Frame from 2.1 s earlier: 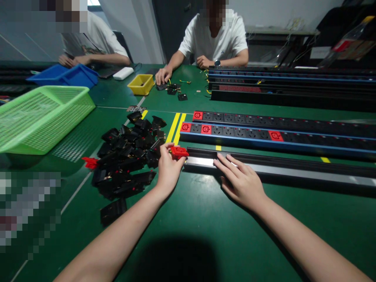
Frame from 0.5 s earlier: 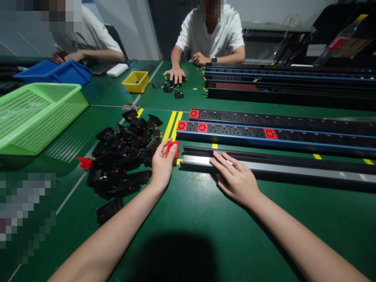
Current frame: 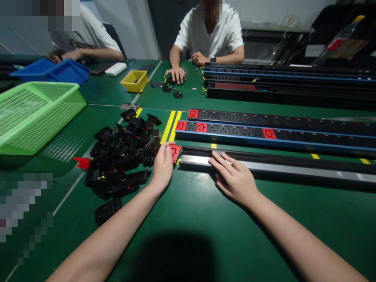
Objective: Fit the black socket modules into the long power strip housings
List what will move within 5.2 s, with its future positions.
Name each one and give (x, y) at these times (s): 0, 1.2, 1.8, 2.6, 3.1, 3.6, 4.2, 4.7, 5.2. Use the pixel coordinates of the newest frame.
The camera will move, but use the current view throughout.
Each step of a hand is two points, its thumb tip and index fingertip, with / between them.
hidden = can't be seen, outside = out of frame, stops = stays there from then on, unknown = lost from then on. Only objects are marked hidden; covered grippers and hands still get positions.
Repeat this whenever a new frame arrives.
red socket module: (175, 153) (184, 155) (205, 157) (206, 156) (207, 156) (213, 157) (216, 157) stops
black socket module: hidden hidden (216, 156) (218, 157) (219, 157) (225, 159) (229, 158) stops
left hand: (169, 146)/(175, 144) (182, 151)/(181, 145) (194, 164)/(199, 155) (193, 163)/(201, 154) (194, 163)/(202, 155) (194, 163)/(199, 161) (194, 163)/(196, 164) (192, 161)/(194, 162) (173, 148)/(172, 141)
right hand: (220, 176)/(210, 159) (220, 176)/(210, 159) (218, 178)/(210, 160) (208, 188)/(207, 161) (207, 188)/(208, 161) (207, 186)/(215, 160) (208, 186)/(215, 160) stops

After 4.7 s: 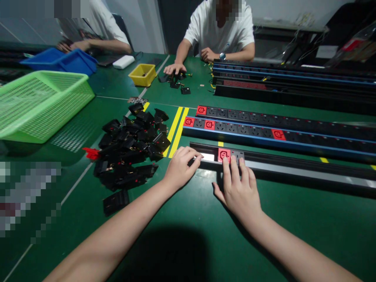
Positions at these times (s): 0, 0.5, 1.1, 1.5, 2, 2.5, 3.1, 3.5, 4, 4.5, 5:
black socket module: (162, 142) (162, 142) (162, 143) (163, 143) (162, 142) (177, 139) (182, 148) (184, 151) (186, 150) (186, 149) (192, 151)
left hand: (200, 158)/(201, 159) (182, 143)/(181, 137) (160, 143)/(151, 138) (162, 144)/(154, 143) (161, 143)/(156, 141) (176, 141)/(173, 133) (178, 140)/(180, 140) (182, 142)/(183, 143) (183, 142)/(186, 142) (183, 142)/(186, 141) (188, 145)/(191, 138)
right hand: (215, 182)/(225, 159) (216, 182)/(226, 159) (209, 194)/(215, 165) unknown

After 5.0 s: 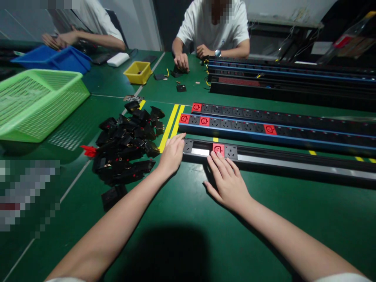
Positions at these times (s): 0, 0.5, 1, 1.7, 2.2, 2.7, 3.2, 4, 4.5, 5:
red socket module: (219, 150) (219, 150) (219, 150) (219, 150) (219, 150) (220, 151) (227, 152) stops
black socket module: (231, 152) (231, 152) (231, 152) (231, 152) (231, 152) (233, 153) (239, 154) stops
black socket module: (187, 146) (190, 147) (204, 148) (206, 148) (207, 149) (208, 149) (214, 149) stops
left hand: (184, 141)/(186, 135) (193, 147)/(188, 132) (201, 160)/(200, 144) (203, 162)/(204, 144) (202, 163)/(204, 143) (202, 163)/(205, 144) (202, 163)/(204, 151) (197, 161)/(197, 156) (168, 154)/(171, 145) (155, 151)/(152, 139)
right hand: (206, 183)/(208, 158) (211, 179)/(208, 158) (214, 176)/(209, 157) (214, 176)/(209, 156) (213, 177)/(207, 157) (213, 177)/(209, 157) (213, 175)/(214, 154) (215, 173)/(211, 152) stops

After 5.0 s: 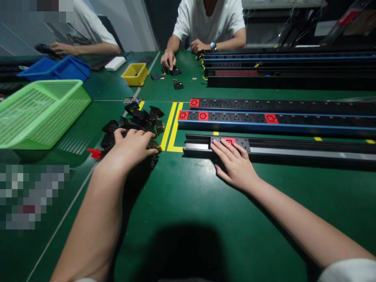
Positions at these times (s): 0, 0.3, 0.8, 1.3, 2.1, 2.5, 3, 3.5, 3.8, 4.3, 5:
black socket module: (154, 146) (155, 145) (159, 144) (177, 129) (169, 136) (169, 136) (171, 136) (178, 142) (181, 143) stops
left hand: (157, 149)/(153, 138) (159, 147)/(154, 139) (162, 147)/(162, 135) (180, 138)/(171, 115) (182, 135)/(166, 132) (179, 133)/(172, 126) (172, 131)/(171, 124) (174, 133)/(179, 131) (179, 136)/(183, 133) stops

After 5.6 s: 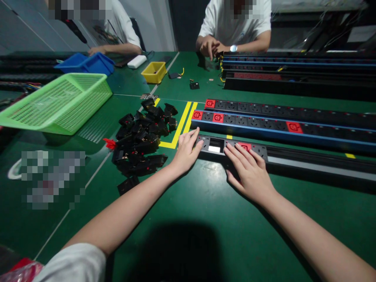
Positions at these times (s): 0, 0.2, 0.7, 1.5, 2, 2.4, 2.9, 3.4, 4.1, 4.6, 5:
red socket module: (244, 147) (244, 147) (244, 147) (244, 147) (244, 147) (246, 150) (253, 152) (254, 149) stops
black socket module: (259, 152) (259, 152) (259, 152) (259, 152) (259, 152) (262, 153) (269, 155) (273, 155) stops
black socket module: (231, 146) (231, 146) (231, 146) (231, 146) (231, 146) (231, 148) (239, 149) stops
black socket module: (203, 143) (204, 143) (211, 144) (219, 145) (218, 146) (219, 146) (224, 148) stops
bunch of black socket modules: (157, 114) (157, 114) (157, 114) (157, 114) (157, 114) (157, 114) (157, 114) (157, 114) (159, 112) (164, 127) (166, 125)
left hand: (202, 142)/(201, 129) (202, 142)/(197, 128) (206, 147)/(203, 133) (214, 159)/(213, 139) (214, 158)/(214, 139) (214, 158)/(208, 137) (209, 148)/(205, 136) (199, 142)/(201, 134) (175, 103)/(173, 99) (180, 121)/(183, 115) (187, 145)/(192, 135)
right hand: (229, 171)/(225, 149) (229, 171)/(225, 149) (229, 171)/(225, 149) (229, 170)/(225, 150) (220, 175)/(223, 149) (219, 174)/(222, 149) (221, 177)/(230, 151) (232, 171)/(231, 149) stops

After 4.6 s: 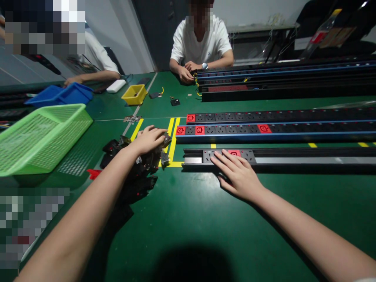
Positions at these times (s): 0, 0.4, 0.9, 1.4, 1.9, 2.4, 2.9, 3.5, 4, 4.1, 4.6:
black socket module: (165, 158) (165, 158) (165, 158) (165, 158) (165, 158) (165, 158) (165, 158) (168, 162) (172, 162) (172, 162) (172, 166)
left hand: (165, 139)/(168, 132) (173, 163)/(176, 152) (188, 169)/(190, 168) (178, 169)/(182, 171) (173, 169)/(176, 171) (182, 176)/(182, 171) (178, 172)/(180, 168) (172, 167)/(164, 153) (172, 166)/(169, 152) (173, 167)/(170, 152) (176, 168)/(173, 154)
right hand: (221, 177)/(212, 159) (220, 177)/(212, 159) (220, 177)/(212, 159) (219, 176)/(211, 160) (206, 169)/(216, 150) (206, 171)/(217, 153) (206, 175)/(217, 155) stops

